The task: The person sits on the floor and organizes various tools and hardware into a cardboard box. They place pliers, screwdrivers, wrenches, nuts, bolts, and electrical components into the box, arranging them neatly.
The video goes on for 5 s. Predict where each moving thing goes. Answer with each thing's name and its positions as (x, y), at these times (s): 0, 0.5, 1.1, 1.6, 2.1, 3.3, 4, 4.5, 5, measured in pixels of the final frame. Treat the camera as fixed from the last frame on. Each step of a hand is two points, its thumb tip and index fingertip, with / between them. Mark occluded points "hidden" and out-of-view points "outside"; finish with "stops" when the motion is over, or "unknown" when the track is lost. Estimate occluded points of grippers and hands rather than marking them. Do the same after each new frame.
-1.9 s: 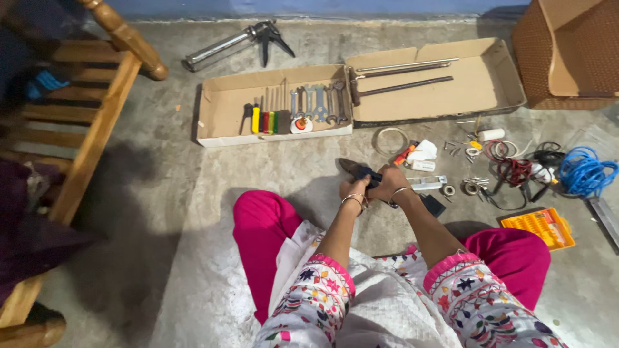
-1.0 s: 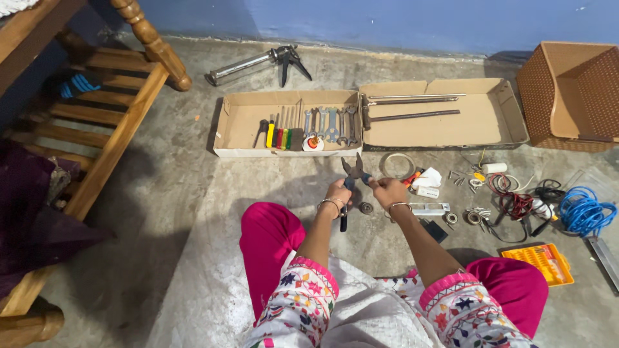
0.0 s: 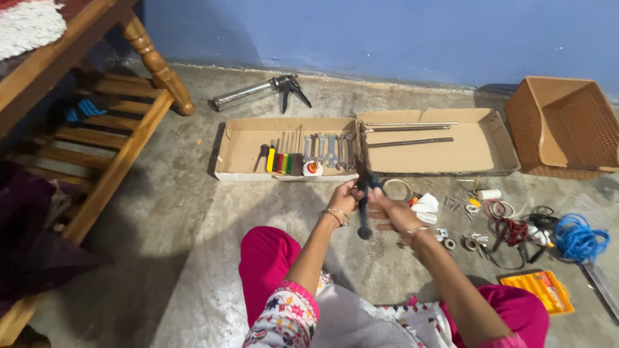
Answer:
blue-handled pliers: (365, 182) (369, 177) (363, 177) (369, 182) (379, 177) (384, 192) (400, 198) (472, 210) (509, 205)
white cylindrical capacitor with wire leads: (427, 218) (427, 218) (427, 218) (427, 218) (427, 218) (427, 218) (427, 218) (431, 214) (441, 181)
left hand: (364, 192)/(368, 184) (364, 181)/(362, 171) (364, 191)/(359, 177) (367, 191)/(361, 178) (373, 190)/(369, 175) (389, 202)/(384, 193) (381, 197)/(386, 203) (427, 209)/(424, 207) (445, 168)/(449, 164)
right hand: (380, 194)/(370, 205) (377, 189)/(384, 194) (390, 191)/(396, 181) (391, 201)/(389, 187) (408, 192)/(412, 182) (390, 225)/(405, 209) (399, 224)/(411, 235) (476, 235)/(487, 242) (523, 237)/(528, 224)

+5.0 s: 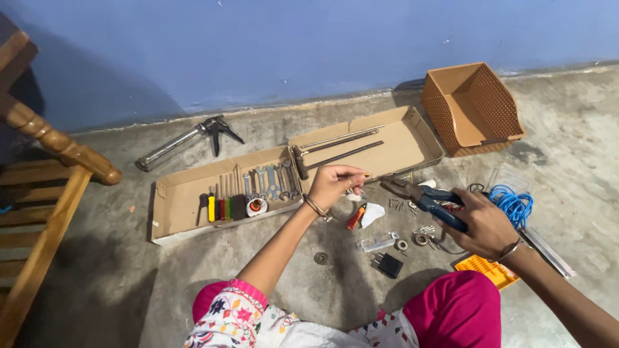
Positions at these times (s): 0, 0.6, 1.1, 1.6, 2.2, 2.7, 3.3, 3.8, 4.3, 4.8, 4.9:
blue-handled pliers: (426, 199) (415, 183) (412, 181) (409, 180) (405, 186) (404, 215) (378, 219) (380, 219) (382, 221) (371, 221) (375, 223)
white cylindrical capacitor with wire leads: (354, 196) (343, 210) (347, 215) (344, 218) (325, 205) (334, 180) (320, 184) (327, 185) (343, 180) stops
left hand: (361, 179)/(365, 174) (348, 174)/(354, 174) (346, 175)/(354, 175) (342, 174)/(348, 176) (346, 175)/(342, 177) (339, 166)/(343, 169) (329, 157)/(328, 158) (334, 160)/(334, 158) (338, 159)/(337, 158) (347, 167)/(347, 164) (344, 160)/(346, 159)
right hand: (443, 228)/(447, 213) (444, 215)/(448, 204) (440, 214)/(446, 200) (437, 212)/(438, 192) (432, 211)/(432, 169) (434, 219)/(405, 239) (398, 250)/(383, 217) (403, 223)/(372, 231) (408, 222)/(375, 229) (380, 251)/(380, 227) (373, 246)/(373, 233)

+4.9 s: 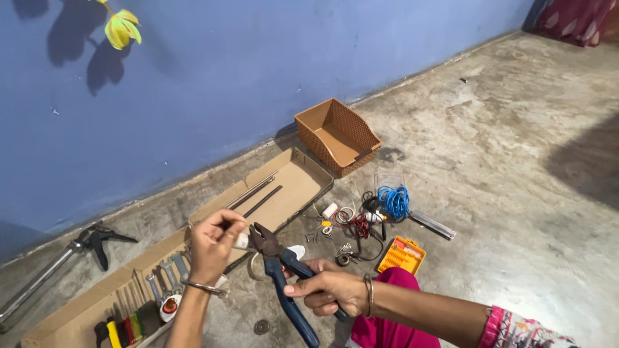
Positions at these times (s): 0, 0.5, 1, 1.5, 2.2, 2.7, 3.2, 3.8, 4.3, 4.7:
blue-handled pliers: (285, 269) (284, 266) (281, 262) (282, 260) (284, 240) (284, 237) (286, 236) (289, 255) (283, 272) (285, 272)
white cylindrical capacitor with wire leads: (241, 241) (250, 255) (243, 261) (227, 270) (229, 281) (243, 281) (241, 279) (224, 266) (230, 261) (232, 267)
left hand: (241, 222)/(243, 220) (245, 225)/(247, 220) (234, 228)/(237, 224) (232, 238)/(232, 234) (227, 242)/(232, 240) (233, 242)/(237, 240) (231, 241)/(234, 240) (226, 243)/(229, 243) (224, 240)/(224, 239) (218, 239)/(218, 237)
right hand: (290, 292)/(289, 278) (288, 290)/(298, 280) (289, 283)/(288, 275) (290, 271)/(289, 268) (299, 263)/(294, 241) (307, 254)/(294, 236) (303, 250)/(297, 223) (292, 272)/(307, 269) (285, 260)/(287, 287) (286, 260)/(285, 279)

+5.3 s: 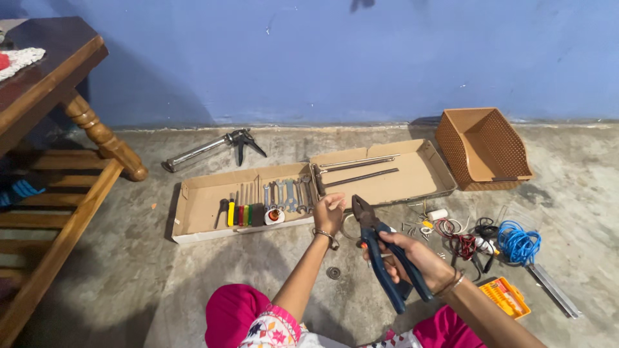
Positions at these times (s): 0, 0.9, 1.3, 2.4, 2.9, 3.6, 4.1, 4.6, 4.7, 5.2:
blue-handled pliers: (378, 242) (358, 224) (342, 212) (306, 210) (296, 201) (267, 208) (240, 205) (227, 201) (226, 201) (210, 198)
left hand: (343, 201)/(342, 197) (360, 199)/(364, 203) (351, 203)/(347, 198) (310, 195)/(309, 189) (299, 189)/(296, 183) (273, 201)/(274, 194) (246, 196)/(244, 189) (235, 210)/(234, 207) (233, 212)/(234, 209) (216, 206)/(218, 208)
right hand: (386, 233)/(366, 248) (355, 232)/(364, 233) (343, 224)/(347, 223) (316, 218)/(310, 215) (298, 224)/(310, 207) (287, 220)/(283, 210) (255, 215)/(252, 214) (239, 211)/(234, 211) (236, 209)/(231, 210) (221, 205)/(215, 206)

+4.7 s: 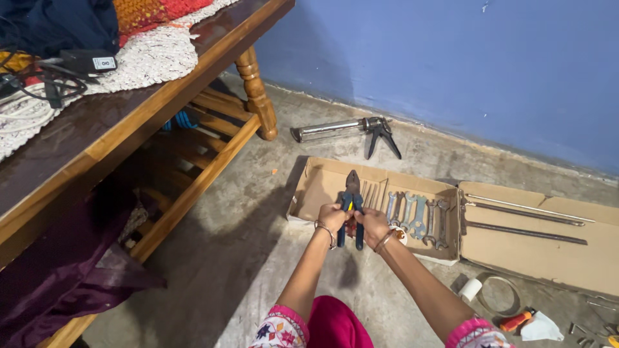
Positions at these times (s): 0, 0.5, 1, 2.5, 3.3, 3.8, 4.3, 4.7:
blue-handled pliers: (352, 204) (336, 192) (331, 183) (332, 198) (339, 198) (336, 198) (328, 200) (328, 200)
left hand: (351, 213)/(353, 210) (335, 198)/(336, 201) (330, 187)/(330, 190) (327, 202)/(324, 196) (330, 203)/(331, 203) (336, 210)/(328, 204) (376, 234)/(380, 225) (430, 293)/(436, 285)
right hand: (356, 212)/(350, 211) (340, 199)/(334, 198) (334, 190)/(329, 189) (355, 207)/(351, 202) (351, 210)/(347, 200) (376, 225)/(374, 215) (422, 257)/(412, 248) (474, 300)/(463, 289)

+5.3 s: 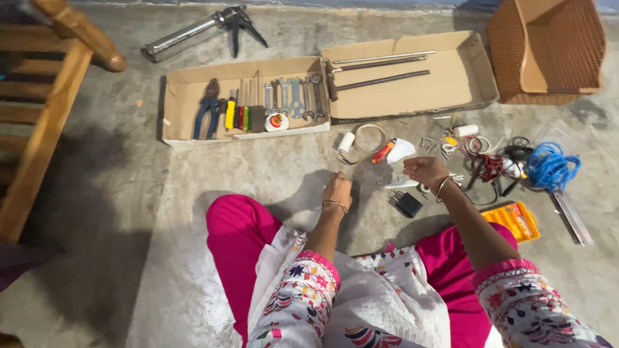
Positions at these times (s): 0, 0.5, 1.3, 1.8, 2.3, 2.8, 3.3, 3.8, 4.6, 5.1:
small round metal bearing: hidden hidden (382, 181) (342, 166) (304, 121) (297, 115) hidden hidden hidden hidden
left hand: (345, 194)/(348, 186) (386, 187)/(392, 179) (379, 186)/(378, 179) (336, 166)/(338, 161) (301, 123)/(302, 118) (292, 110)/(291, 108) (294, 112)/(294, 107) (293, 112)/(297, 107) (387, 163)/(390, 157) (416, 181)/(418, 177)
right hand: (406, 164)/(398, 161) (454, 175)/(451, 168) (382, 188)/(378, 173) (353, 154)/(341, 159) (312, 120)/(307, 117) (301, 106)/(295, 107) (301, 118)/(301, 116) (303, 118)/(301, 113) (419, 165)/(412, 156) (432, 186)/(428, 177)

